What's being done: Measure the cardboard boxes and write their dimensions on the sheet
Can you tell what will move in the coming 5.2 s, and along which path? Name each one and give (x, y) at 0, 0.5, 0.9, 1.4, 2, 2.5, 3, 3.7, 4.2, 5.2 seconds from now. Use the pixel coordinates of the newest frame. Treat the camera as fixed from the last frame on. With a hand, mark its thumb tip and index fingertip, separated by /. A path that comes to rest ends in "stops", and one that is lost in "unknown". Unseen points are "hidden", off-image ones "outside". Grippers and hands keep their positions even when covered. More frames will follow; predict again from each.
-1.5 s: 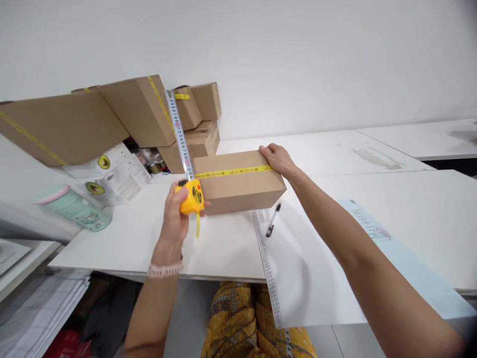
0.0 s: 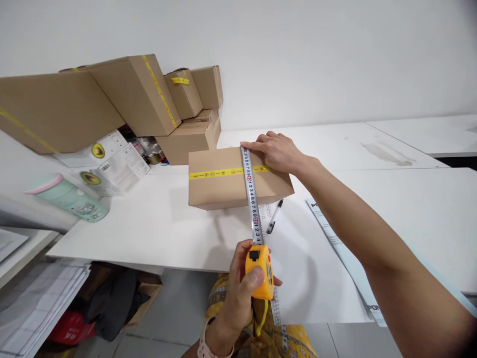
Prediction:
yellow tape measure: (259, 271) (266, 274) (265, 275) (248, 275) (253, 280) (257, 295) (228, 228) (220, 164) stops
small cardboard box with yellow tape: (239, 177) (239, 178) (240, 179) (236, 188) (234, 177) stops
black and clear pen: (274, 217) (274, 217) (274, 217) (274, 217) (274, 217) (274, 217) (274, 217) (320, 217) (278, 202) (280, 201)
left hand: (261, 265)/(258, 247) (269, 270)/(264, 250) (268, 271)/(263, 250) (256, 284)/(244, 251) (261, 283)/(254, 259) (264, 311)/(250, 266) (239, 242)/(215, 212) (247, 208)/(250, 203) (259, 241)/(265, 232) (257, 234)/(264, 231)
right hand: (255, 149)/(241, 145) (242, 168)/(243, 147) (243, 167)/(243, 147) (245, 175)/(247, 150) (250, 187)/(248, 172) (287, 185)/(280, 197) (276, 208)/(279, 214) (312, 215)/(305, 210) (273, 203)/(270, 209) (268, 213)/(276, 218)

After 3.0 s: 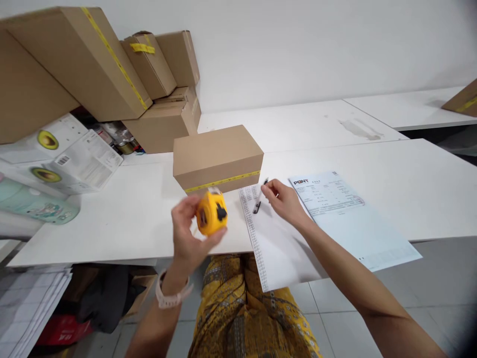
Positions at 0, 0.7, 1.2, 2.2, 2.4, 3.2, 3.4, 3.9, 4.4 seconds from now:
yellow tape measure: (212, 213) (199, 149) stops
black and clear pen: (260, 197) (298, 189) (256, 178) (260, 179) stops
left hand: (224, 225)/(196, 198) (231, 191)/(233, 186) (246, 222)/(251, 213) (243, 216)/(250, 213) stops
right hand: (260, 189)/(263, 194) (293, 192)/(287, 188) (257, 184)/(254, 191) (253, 195)/(261, 199) stops

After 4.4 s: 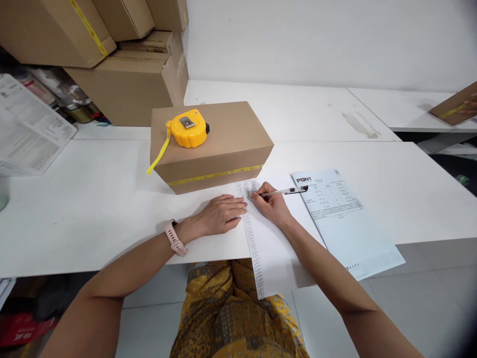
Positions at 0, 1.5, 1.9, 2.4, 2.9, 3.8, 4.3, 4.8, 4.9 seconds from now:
right hand: (251, 194)/(261, 198) (253, 195)/(262, 199) (254, 194)/(261, 198) (253, 194)/(262, 198) (254, 194)/(262, 198) (255, 193)/(263, 197) (255, 193)/(263, 197) (283, 178)/(276, 174) (285, 183)/(274, 174)

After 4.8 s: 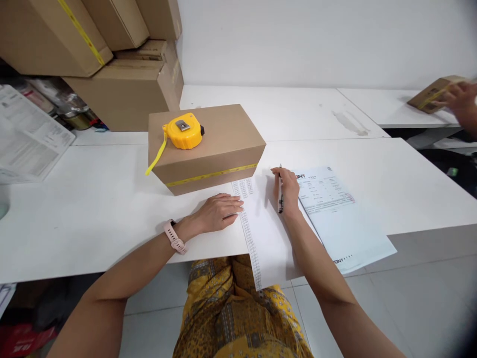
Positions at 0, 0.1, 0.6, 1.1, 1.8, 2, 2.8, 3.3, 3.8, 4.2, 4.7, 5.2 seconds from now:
yellow tape measure: (184, 131) (184, 131) (185, 130) (198, 140) (115, 130) (104, 141) (120, 138) (134, 155) (212, 181) (216, 179) (225, 188) (191, 209)
black and clear pen: (280, 191) (278, 192) (257, 192) stops
left hand: (237, 213)/(243, 211) (237, 213)/(243, 211) (201, 155)/(194, 135) (191, 112)/(204, 126) (95, 104)/(109, 120) (90, 122)/(104, 134) (100, 121)/(116, 131) unknown
right hand: (277, 176)/(270, 173) (280, 180)/(269, 173) (277, 183)/(270, 172) (292, 156)/(276, 155) (263, 104)/(268, 118) (254, 116)/(255, 130) (238, 119)/(239, 136) (247, 91)/(248, 108) (214, 85)/(207, 101) (200, 98)/(202, 108) (199, 112)/(198, 110) (240, 68)/(230, 73)

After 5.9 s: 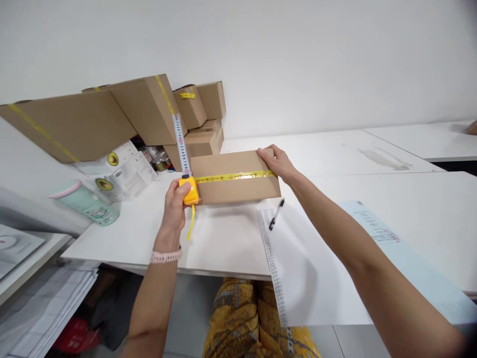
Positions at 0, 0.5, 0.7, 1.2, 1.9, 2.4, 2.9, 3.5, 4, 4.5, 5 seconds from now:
yellow tape measure: (189, 191) (242, 233) (243, 236) (252, 244) (248, 244) (240, 255) (247, 268) (251, 259) (215, 172) stops
black and clear pen: (277, 214) (277, 214) (277, 214) (277, 214) (277, 214) (277, 214) (277, 214) (277, 214) (281, 216) (287, 216) (317, 214)
left hand: (191, 184)/(188, 183) (247, 231)/(243, 218) (247, 233)/(243, 222) (256, 243)/(253, 228) (252, 247)/(248, 227) (244, 263)/(238, 236) (252, 282)/(246, 248) (257, 275)/(238, 236) (224, 181)/(214, 164) (270, 246)/(274, 233) (274, 258)/(276, 234)
right hand: (258, 149)/(261, 156) (258, 151)/(247, 149) (257, 154)/(243, 143) (252, 155)/(238, 150) (252, 156)/(239, 150) (253, 163)/(243, 153) (270, 177)/(260, 170) (262, 234)/(266, 243) (282, 211)/(277, 206) (284, 212)/(281, 210) (298, 212)/(300, 209)

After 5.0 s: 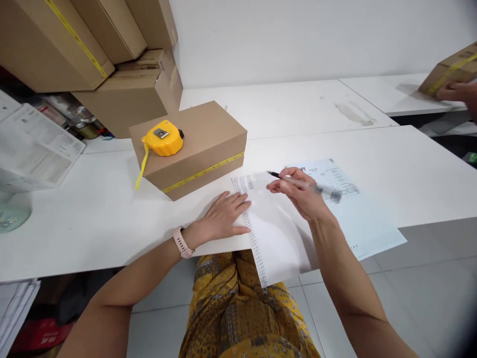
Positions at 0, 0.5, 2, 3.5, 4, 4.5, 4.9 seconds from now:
black and clear pen: (302, 184) (277, 173) stops
left hand: (251, 231)/(252, 206) (243, 219)/(248, 201) (245, 214)/(247, 201) stops
right hand: (278, 182)/(280, 178) (255, 176)/(256, 185) (251, 182)/(257, 186) stops

